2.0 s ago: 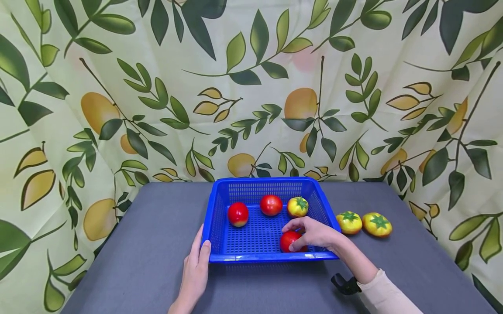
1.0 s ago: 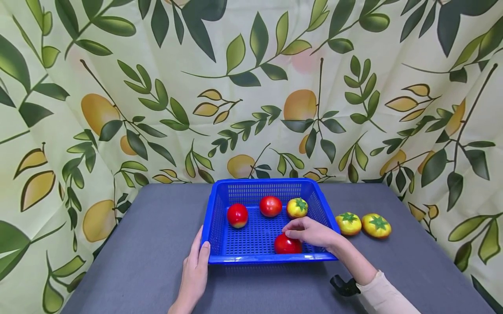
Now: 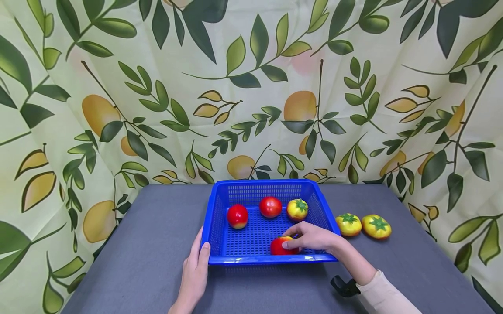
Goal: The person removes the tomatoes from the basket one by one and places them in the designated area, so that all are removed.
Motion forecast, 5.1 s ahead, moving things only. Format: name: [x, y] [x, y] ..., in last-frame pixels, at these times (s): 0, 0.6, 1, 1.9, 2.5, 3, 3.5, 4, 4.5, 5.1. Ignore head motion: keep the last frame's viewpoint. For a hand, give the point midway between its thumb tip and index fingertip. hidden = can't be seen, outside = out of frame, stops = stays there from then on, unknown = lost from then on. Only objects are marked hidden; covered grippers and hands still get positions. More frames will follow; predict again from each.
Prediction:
red and yellow tomato: [284, 247] [280, 247] [277, 247] [277, 246] [279, 246] [279, 244] [280, 237] [287, 224] [303, 223] [325, 232]
right hand: [284, 243] [285, 244] [284, 246] [281, 247] [282, 248] [281, 246] [282, 239] [290, 226] [306, 225] [329, 231]

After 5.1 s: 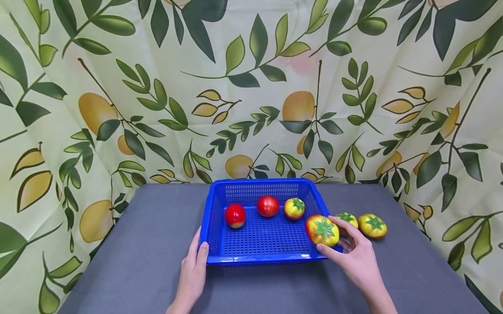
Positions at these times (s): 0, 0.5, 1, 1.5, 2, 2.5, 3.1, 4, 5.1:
red and yellow tomato: [322, 231] [344, 231] [381, 228] [404, 219] [404, 217] [398, 225] [395, 223] stops
right hand: [326, 231] [350, 230] [388, 229] [413, 220] [411, 220] [406, 227] [405, 224] [408, 222] [412, 220]

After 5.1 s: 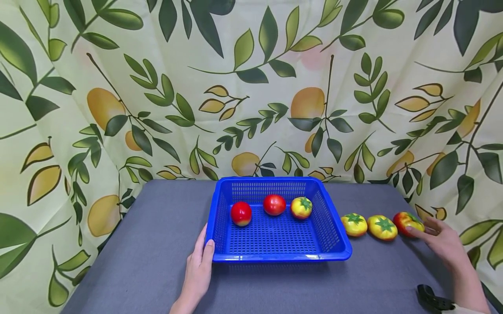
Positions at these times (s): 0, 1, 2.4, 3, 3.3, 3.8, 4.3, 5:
right hand: [425, 223] [419, 207] [379, 202] [360, 207] [352, 210] [336, 215] [280, 223] [245, 209]

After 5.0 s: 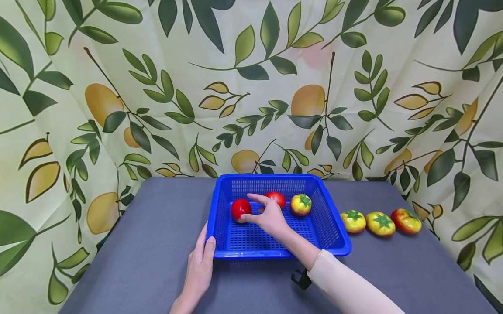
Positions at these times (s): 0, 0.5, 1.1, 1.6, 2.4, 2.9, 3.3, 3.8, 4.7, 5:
red and yellow tomato: [240, 210] [241, 211] [236, 220] [236, 221] [235, 221] [234, 225] [234, 224] [233, 225] [233, 228] [234, 231]
right hand: [246, 207] [245, 210] [244, 217] [244, 219] [244, 219] [243, 220] [242, 220] [241, 222] [237, 222] [235, 226]

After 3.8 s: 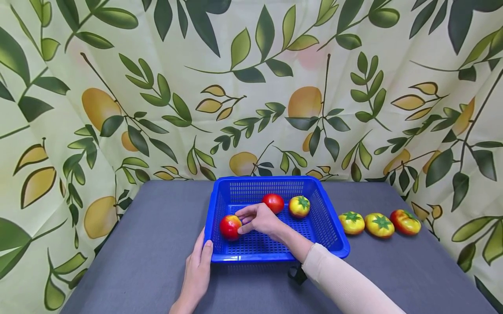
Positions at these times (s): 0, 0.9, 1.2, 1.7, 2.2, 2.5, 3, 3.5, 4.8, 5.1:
red and yellow tomato: [231, 228] [231, 231] [232, 234] [232, 236] [233, 235] [233, 237] stops
right hand: [238, 224] [235, 225] [233, 228] [230, 232] [232, 233] [233, 236] [233, 238] [233, 237] [233, 241] [233, 241]

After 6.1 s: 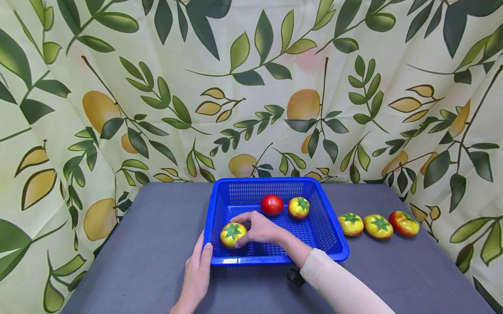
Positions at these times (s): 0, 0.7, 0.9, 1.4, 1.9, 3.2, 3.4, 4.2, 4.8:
red and yellow tomato: [233, 235] [247, 222] [251, 221] [257, 226] [272, 224] [286, 221] [292, 221] [320, 220] [371, 222]
right hand: [233, 236] [246, 223] [250, 222] [258, 226] [274, 224] [289, 220] [295, 220] [326, 220] [380, 222]

